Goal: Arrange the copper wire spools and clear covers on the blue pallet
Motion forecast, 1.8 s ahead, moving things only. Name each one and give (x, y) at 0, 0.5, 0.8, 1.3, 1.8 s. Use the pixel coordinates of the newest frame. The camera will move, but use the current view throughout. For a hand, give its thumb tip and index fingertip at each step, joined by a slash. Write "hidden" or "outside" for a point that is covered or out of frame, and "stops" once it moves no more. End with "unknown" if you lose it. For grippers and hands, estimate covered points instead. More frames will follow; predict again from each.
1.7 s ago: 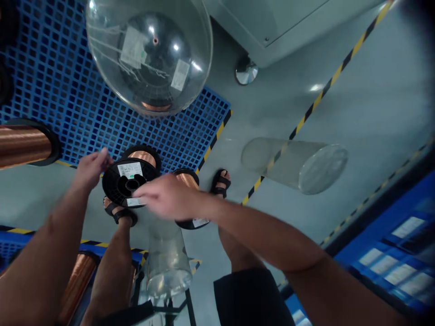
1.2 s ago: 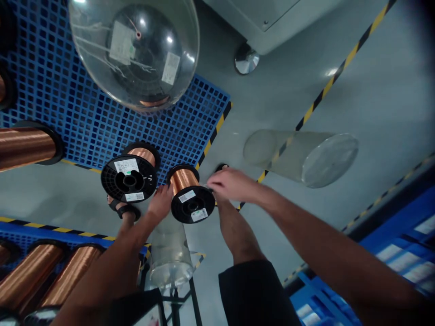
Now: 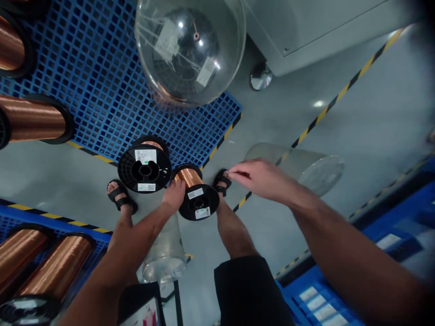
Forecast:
left hand: (180, 189)/(183, 183) (137, 124)/(133, 135) (167, 133)/(166, 150) (135, 214)/(148, 220) (177, 197)/(168, 187)
right hand: (232, 173)/(229, 180) (176, 133)/(175, 140) (206, 127)/(203, 132) (115, 162)/(120, 159) (173, 148)/(172, 151)

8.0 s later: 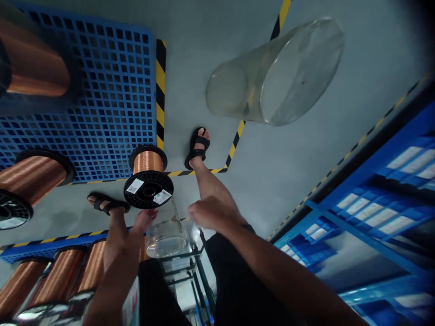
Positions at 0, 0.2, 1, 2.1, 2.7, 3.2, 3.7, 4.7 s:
copper wire spool with black flanges: (149, 179) (149, 179) (138, 168) (94, 69) (101, 81) stops
left hand: (150, 200)/(152, 205) (170, 199)/(174, 200) (134, 185)/(144, 187) (81, 79)/(106, 105) (140, 139)/(147, 143) (165, 128)/(165, 119) (169, 122)/(166, 111) (148, 151)/(142, 148)

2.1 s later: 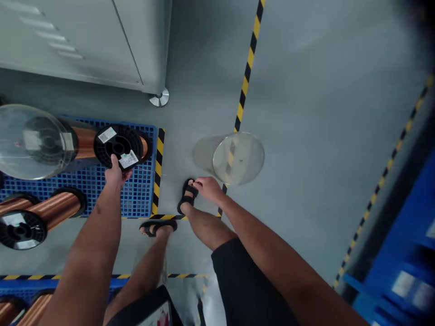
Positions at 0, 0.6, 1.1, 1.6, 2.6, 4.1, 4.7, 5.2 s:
clear plastic cylindrical cover: (230, 158) (230, 158) (230, 158) (230, 158) (230, 158) (226, 160) outside (159, 289)
left hand: (114, 155)/(124, 165) (140, 186)/(145, 189) (159, 180)/(161, 173) (162, 176)/(162, 168) (146, 194)/(143, 191) (203, 161)/(208, 168) unknown
right hand: (194, 183)/(194, 188) (208, 199)/(216, 204) unknown

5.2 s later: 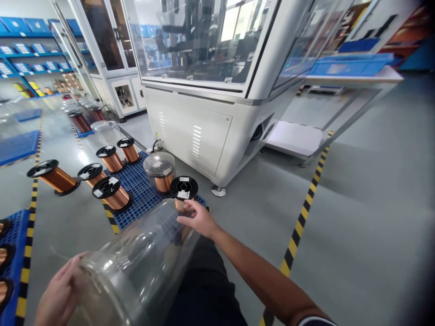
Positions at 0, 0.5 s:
clear plastic cylindrical cover: (136, 267) (101, 282)
left hand: (83, 258)/(87, 256) (106, 210)/(104, 214)
right hand: (174, 223)/(180, 205) (148, 293)/(155, 296)

